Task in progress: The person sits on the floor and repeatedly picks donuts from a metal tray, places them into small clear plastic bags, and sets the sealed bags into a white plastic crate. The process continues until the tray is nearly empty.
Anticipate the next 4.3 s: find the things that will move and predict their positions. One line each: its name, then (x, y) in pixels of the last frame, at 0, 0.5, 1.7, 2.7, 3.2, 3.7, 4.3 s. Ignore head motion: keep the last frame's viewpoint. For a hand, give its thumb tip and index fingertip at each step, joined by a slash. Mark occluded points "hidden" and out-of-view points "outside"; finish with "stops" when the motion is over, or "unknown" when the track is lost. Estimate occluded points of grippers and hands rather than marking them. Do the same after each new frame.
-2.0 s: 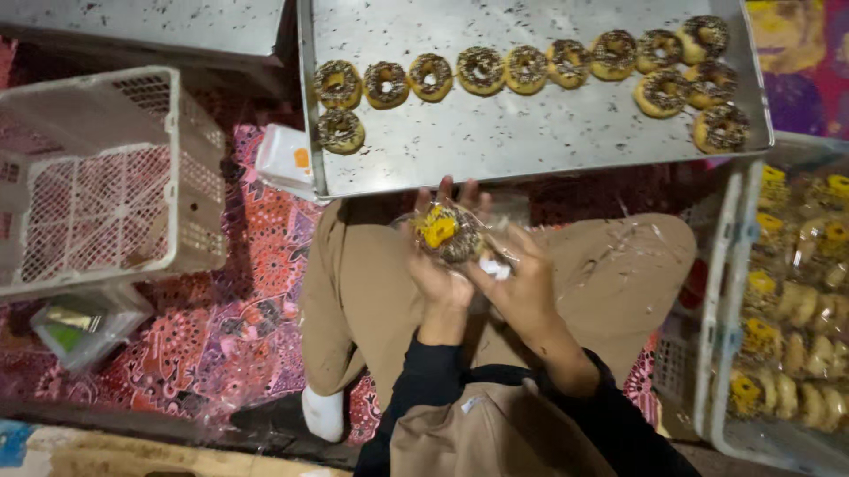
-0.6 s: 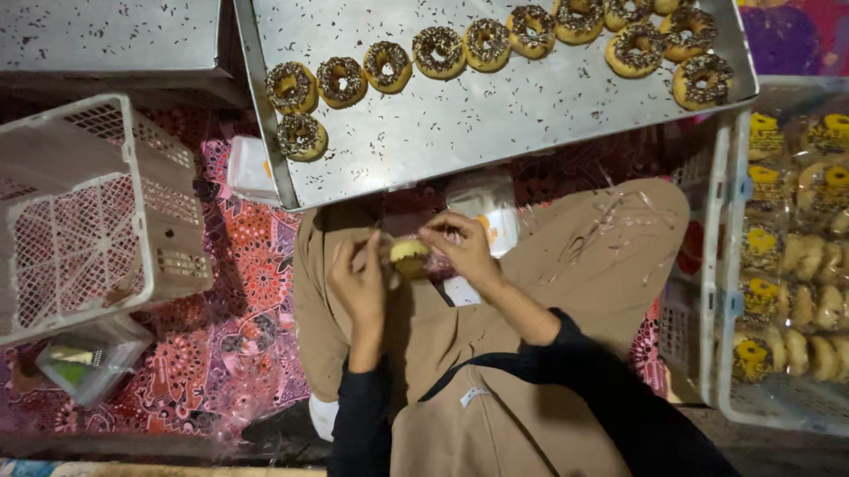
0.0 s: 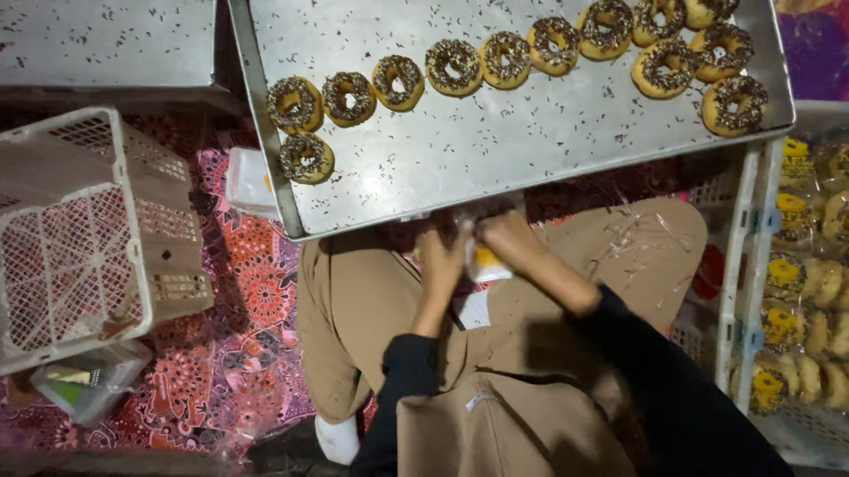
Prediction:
chocolate sprinkle donut: (423, 265) (439, 247) (439, 247) (439, 247) hidden hidden hidden
chocolate sprinkle donut: (306, 158) (306, 158) (577, 378) (413, 291) (441, 241) stops
chocolate sprinkle donut: (454, 66) (454, 66) (454, 66) (454, 66) (454, 66) (469, 64) (432, 233)
clear plastic bag with yellow logo: (423, 266) (439, 247) (439, 247) (439, 247) hidden hidden hidden
clear plastic bag with yellow logo: (483, 248) (277, 269) (653, 450) (415, 292) (442, 241) stops
clear plastic bag with yellow logo: hidden hidden hidden hidden (502, 236) (304, 259) (422, 232)
left hand: (465, 230)/(456, 235) (236, 265)/(255, 241) (520, 349)/(518, 335) (391, 291)/(377, 283) (514, 260)/(509, 236) (258, 256)/(272, 239) (396, 228)/(390, 191)
right hand: (486, 249)/(485, 243) (346, 223)/(350, 206) (584, 355)/(569, 332) (446, 268)/(449, 273) (516, 277)/(505, 267) (463, 116)/(488, 52) (468, 274)/(465, 223)

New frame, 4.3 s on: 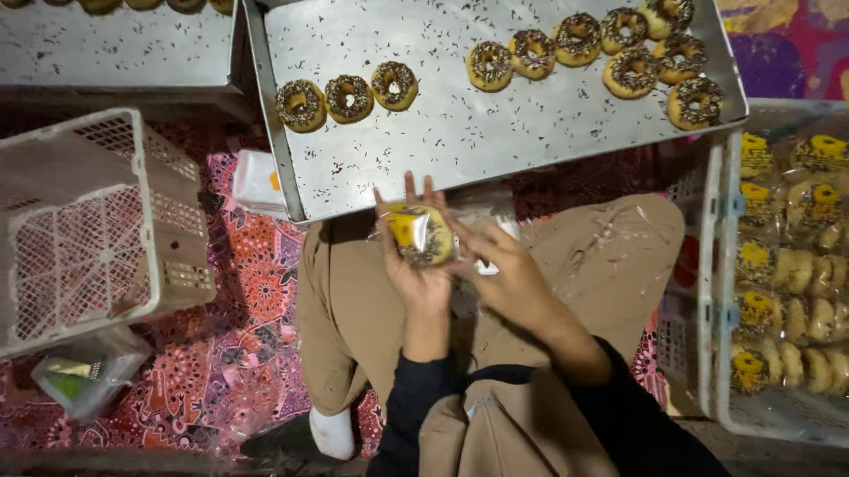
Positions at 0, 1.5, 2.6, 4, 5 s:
chocolate sprinkle donut: (424, 236) (392, 287) (454, 273) (454, 273) hidden
chocolate sprinkle donut: (394, 85) (394, 85) (402, 85) (492, 291) (529, 287)
clear plastic bag with yellow logo: (415, 233) (393, 288) (454, 273) (454, 273) hidden
clear plastic bag with yellow logo: hidden hidden (305, 237) (494, 295) (530, 287)
left hand: (391, 226)/(386, 193) (367, 285)/(359, 284) (261, 235)/(276, 221) (476, 318)/(469, 302) (466, 295)/(463, 263)
right hand: (457, 272)/(454, 224) (424, 281)/(423, 285) (392, 120)/(421, 69) (496, 305)/(491, 280) (524, 299)/(527, 275)

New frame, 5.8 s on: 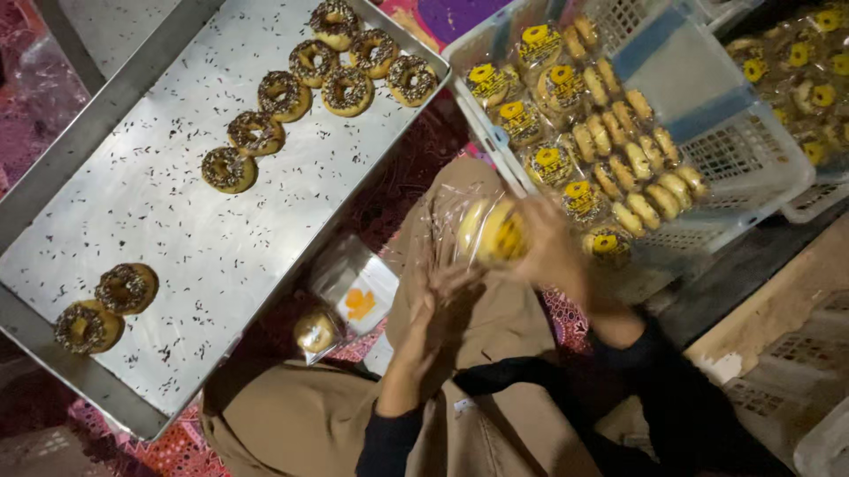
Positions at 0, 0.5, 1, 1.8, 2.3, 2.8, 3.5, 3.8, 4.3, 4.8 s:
chocolate sprinkle donut: hidden hidden (410, 312) (468, 290) hidden hidden hidden hidden hidden hidden
chocolate sprinkle donut: (314, 330) (321, 324) (433, 308) (509, 280) (648, 164) (526, 176) stops
chocolate sprinkle donut: (503, 235) (572, 123) stops
chocolate sprinkle donut: (127, 288) (127, 288) (127, 288) (127, 288) (127, 288) (127, 288) (127, 288) (127, 288) (241, 338) (262, 330)
clear plastic bag with yellow logo: hidden hidden (410, 312) (468, 290) hidden hidden hidden hidden hidden hidden
clear plastic bag with yellow logo: (314, 333) (321, 324) (433, 308) (509, 280) (648, 164) (526, 176) stops
clear plastic bag with yellow logo: (503, 235) (572, 123) stops
clear plastic bag with yellow logo: hidden hidden hidden hidden hidden hidden (289, 269) (120, 453) (139, 411) (218, 366)
left hand: (424, 299)/(419, 272) (324, 325)/(303, 296) (406, 312)/(410, 287) (418, 268)/(481, 230) (491, 313)/(512, 276) (355, 316)/(340, 308) (329, 295)/(313, 271) outside/(78, 464) (102, 447)/(101, 406) (207, 382)/(176, 375)
right hand: (496, 248)/(509, 195) (591, 118)/(643, 77) (447, 350)/(416, 278) (497, 318)/(501, 239) (612, 178)/(665, 148) (429, 241)/(419, 216) (339, 295)/(314, 284) (149, 359)/(145, 364) (217, 369)/(180, 328) (264, 367)/(247, 361)

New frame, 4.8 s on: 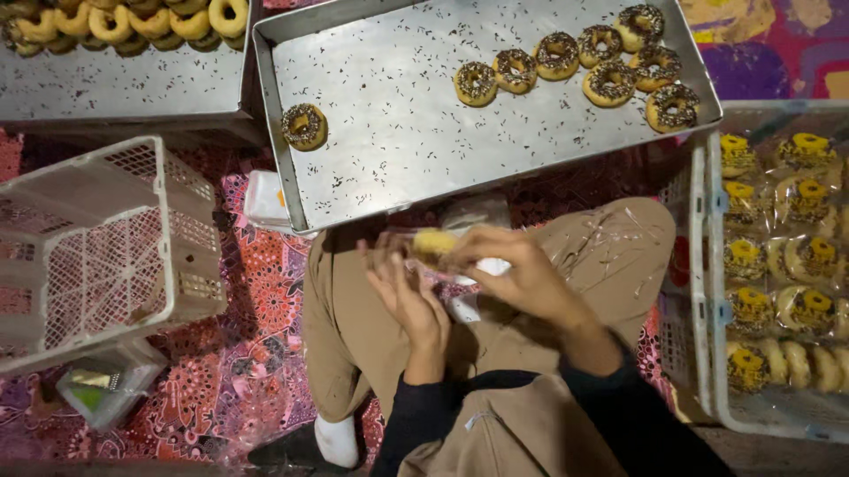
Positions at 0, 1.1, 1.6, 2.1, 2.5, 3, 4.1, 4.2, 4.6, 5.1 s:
chocolate sprinkle donut: (432, 245) (463, 305) (380, 281) (418, 249) (422, 242) stops
chocolate sprinkle donut: (304, 126) (304, 126) (304, 126) (304, 126) (304, 126) (309, 122) (478, 323) (481, 336) (412, 287) (411, 297)
clear plastic bag with yellow logo: (417, 248) (463, 308) (380, 281) (417, 248) (422, 242) stops
clear plastic bag with yellow logo: hidden hidden hidden hidden (463, 218) (247, 275) (473, 321) (478, 332) (406, 278) (403, 299)
left hand: (397, 252)/(372, 229) (444, 335)/(426, 317) (353, 282)/(350, 289) (408, 247)/(402, 248) (449, 269)/(430, 230) (206, 284)/(220, 270) (458, 292)/(467, 286) (458, 296)/(468, 294) (380, 276)/(401, 270) (364, 277)/(375, 264)
right hand: (456, 277)/(447, 262) (499, 265)/(492, 237) (400, 277)/(398, 279) (466, 246)/(467, 230) (446, 262)/(434, 235) (303, 145)/(307, 103) (457, 278)/(453, 252) (465, 299)/(446, 275) (551, 208)/(552, 201) (418, 320)/(415, 290)

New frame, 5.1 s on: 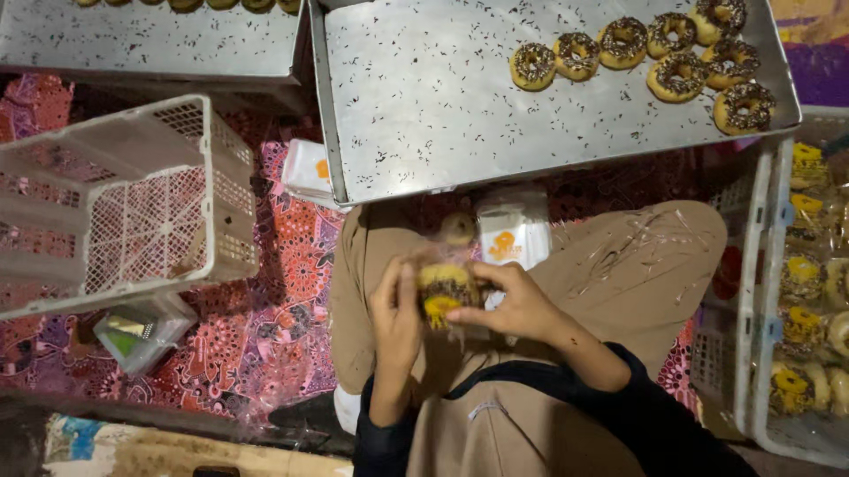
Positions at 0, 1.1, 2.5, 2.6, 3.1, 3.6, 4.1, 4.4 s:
chocolate sprinkle donut: (446, 289) (406, 295) outside (835, 414) hidden hidden hidden hidden
chocolate sprinkle donut: (532, 66) (532, 66) (532, 66) (532, 66) (532, 66) (532, 66) (547, 69) (487, 142)
clear plastic bag with yellow logo: (444, 294) (407, 296) outside (835, 414) hidden hidden hidden hidden
clear plastic bag with yellow logo: hidden hidden hidden hidden (511, 250) (550, 228) (383, 224) (393, 208)
left hand: (407, 268)/(419, 255) (387, 308)/(388, 316) (592, 302)/(599, 279) (545, 284)/(545, 267) (482, 296)/(480, 281) (578, 267)/(587, 234) (344, 216)/(353, 206) (358, 198)/(374, 180)
right hand: (458, 317)/(456, 286) (444, 296)/(444, 297) outside outside (518, 243)/(518, 225) (557, 273)/(554, 235) (534, 103)/(562, 50) (507, 177)/(502, 120)

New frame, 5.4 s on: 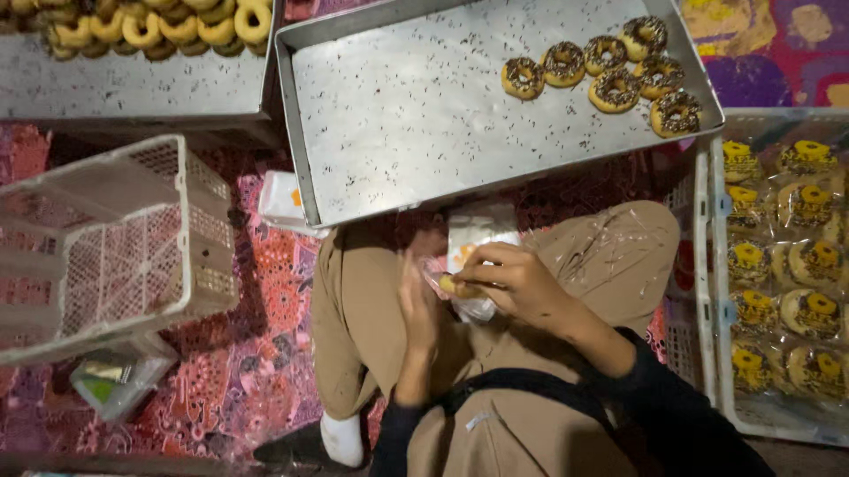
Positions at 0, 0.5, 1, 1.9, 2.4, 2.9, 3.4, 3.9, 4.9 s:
chocolate sprinkle donut: (458, 284) (483, 324) (426, 268) (402, 281) (422, 240) (415, 237) (411, 296) (386, 283) hidden
clear plastic bag with yellow logo: (443, 277) (478, 316) (424, 274) (403, 282) (422, 239) (415, 236) (411, 291) (388, 283) hidden
left hand: (427, 261)/(423, 235) (469, 303)/(472, 302) (470, 350)/(392, 310) (380, 280)/(378, 285) (417, 249)/(416, 244) (407, 245)/(400, 243) (381, 259)/(381, 262) (368, 281)/(367, 292) (399, 215)/(410, 214)
right hand: (465, 292)/(455, 274) (490, 306)/(477, 284) (450, 299)/(450, 255) (441, 275)/(438, 284) (471, 250)/(471, 247) (479, 243)/(486, 226) (424, 268)/(421, 263) (446, 261)/(452, 261) (484, 262)/(467, 229)

